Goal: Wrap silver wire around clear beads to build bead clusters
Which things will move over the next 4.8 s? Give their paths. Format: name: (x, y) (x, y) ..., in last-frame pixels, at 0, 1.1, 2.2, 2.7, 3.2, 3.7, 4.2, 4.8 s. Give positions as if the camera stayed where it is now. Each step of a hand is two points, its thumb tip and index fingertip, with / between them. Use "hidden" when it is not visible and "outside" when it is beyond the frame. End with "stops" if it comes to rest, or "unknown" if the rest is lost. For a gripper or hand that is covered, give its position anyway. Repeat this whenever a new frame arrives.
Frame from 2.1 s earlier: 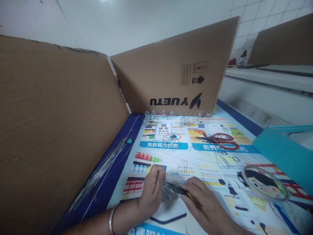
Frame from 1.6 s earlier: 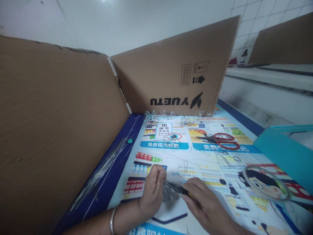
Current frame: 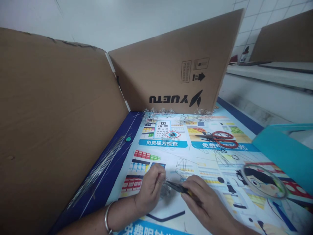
yellow-handled pliers: (186, 191) (185, 193) (189, 192) (189, 193) (191, 190) (184, 193) (207, 191) (207, 191)
silver wire and clear bead cluster: (166, 191) (167, 192) (165, 190) (166, 193) (167, 193) (167, 196) (167, 197) (166, 198)
left hand: (162, 173)/(164, 182) (165, 180)/(167, 187) (162, 173)/(164, 182) (162, 171)/(165, 181) (163, 174)/(165, 182) stops
right hand: (186, 194)/(181, 189) (186, 197)/(180, 193) (188, 196)/(184, 192) (189, 196)/(183, 191) (191, 193)/(186, 189) (186, 191)/(176, 187) (169, 187)/(168, 196) (173, 202)/(171, 197)

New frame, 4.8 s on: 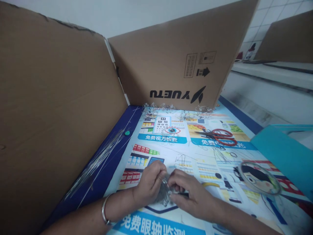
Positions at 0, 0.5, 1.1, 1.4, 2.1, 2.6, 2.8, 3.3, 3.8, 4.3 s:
left hand: (165, 171)/(165, 179) (163, 169)/(164, 177) (167, 169)/(163, 178) (166, 170)/(164, 179) (159, 166)/(158, 172) (149, 189)/(153, 186) (152, 195)/(154, 190) (158, 195)/(158, 188) (159, 198)/(158, 187) (157, 193)/(157, 187)
right hand: (171, 196)/(170, 191) (172, 195)/(168, 187) (172, 195)/(168, 187) (173, 194)/(169, 187) (173, 192)/(168, 184) (174, 189)/(169, 185) stops

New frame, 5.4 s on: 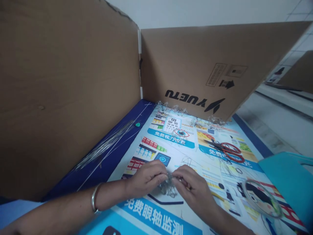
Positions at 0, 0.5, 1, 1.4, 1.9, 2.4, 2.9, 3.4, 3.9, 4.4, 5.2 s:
silver wire and clear bead cluster: (169, 187) (169, 186) (170, 187) (169, 188) (167, 188) (166, 189) (169, 191) (172, 190) (171, 190) (172, 193) (172, 194)
left hand: (167, 176)/(166, 182) (162, 167)/(168, 168) (167, 170)/(169, 176) (165, 169)/(163, 174) (166, 171)/(165, 177) (167, 172)/(170, 178) (160, 179)/(165, 184) (160, 179)/(160, 180) (162, 187)/(162, 180) (162, 200)/(164, 191) (160, 200)/(162, 184)
right hand: (175, 179)/(172, 177) (178, 181)/(175, 181) (180, 181)/(177, 182) (179, 181)/(177, 183) (176, 178)/(176, 182) (173, 181)/(174, 188) (177, 182)/(176, 187) (179, 178)/(178, 185) (180, 178)/(178, 183) (179, 187)/(177, 191) (178, 184)/(176, 189)

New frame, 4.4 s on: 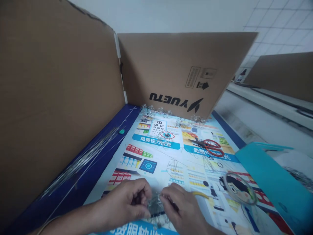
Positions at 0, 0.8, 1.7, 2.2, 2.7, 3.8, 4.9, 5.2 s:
left hand: (145, 215)/(147, 203) (142, 216)/(146, 196) (143, 204)/(144, 196) (143, 193)/(141, 188) (141, 203)/(139, 193) (141, 203)/(141, 191) (141, 193)/(139, 192) (143, 186)/(137, 189)

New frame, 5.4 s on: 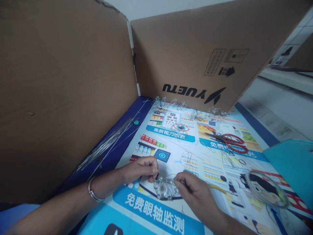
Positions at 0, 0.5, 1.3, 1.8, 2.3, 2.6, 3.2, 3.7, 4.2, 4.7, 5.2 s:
silver wire and clear bead cluster: (165, 188) (166, 187) (167, 192) (167, 183) (171, 183) (171, 180) (169, 182) (168, 183) (169, 183) (170, 181) (170, 179)
left hand: (159, 170)/(153, 173) (160, 169)/(154, 171) (166, 185)/(164, 189) (164, 171)/(161, 175) (167, 168)/(162, 171) (167, 167)/(163, 171) (166, 168)/(162, 173) (164, 169)/(160, 174) (162, 166)/(158, 172) (162, 170)/(162, 170) (162, 169)/(163, 168)
right hand: (177, 180)/(176, 187) (177, 180)/(176, 186) (173, 192)/(169, 189) (175, 183)/(172, 172) (183, 171)/(179, 170) (183, 170)/(178, 170) (180, 172)/(178, 178) (180, 173)/(179, 180) (181, 173)/(179, 180) (183, 172)/(180, 178) (183, 170)/(180, 175)

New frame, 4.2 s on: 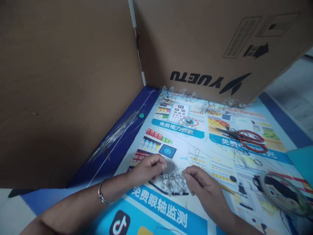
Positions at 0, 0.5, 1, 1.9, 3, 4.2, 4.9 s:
left hand: (167, 165)/(163, 170) (166, 170)/(167, 169) (166, 168)/(168, 167) (165, 171)/(166, 161) (159, 160)/(159, 160) (163, 164)/(162, 166) (166, 172)/(161, 173)
right hand: (186, 174)/(184, 179) (189, 173)/(185, 177) (189, 171)/(186, 175) (190, 170)/(187, 174) (189, 171)/(187, 177) (188, 173)/(185, 176) (185, 180)/(183, 185)

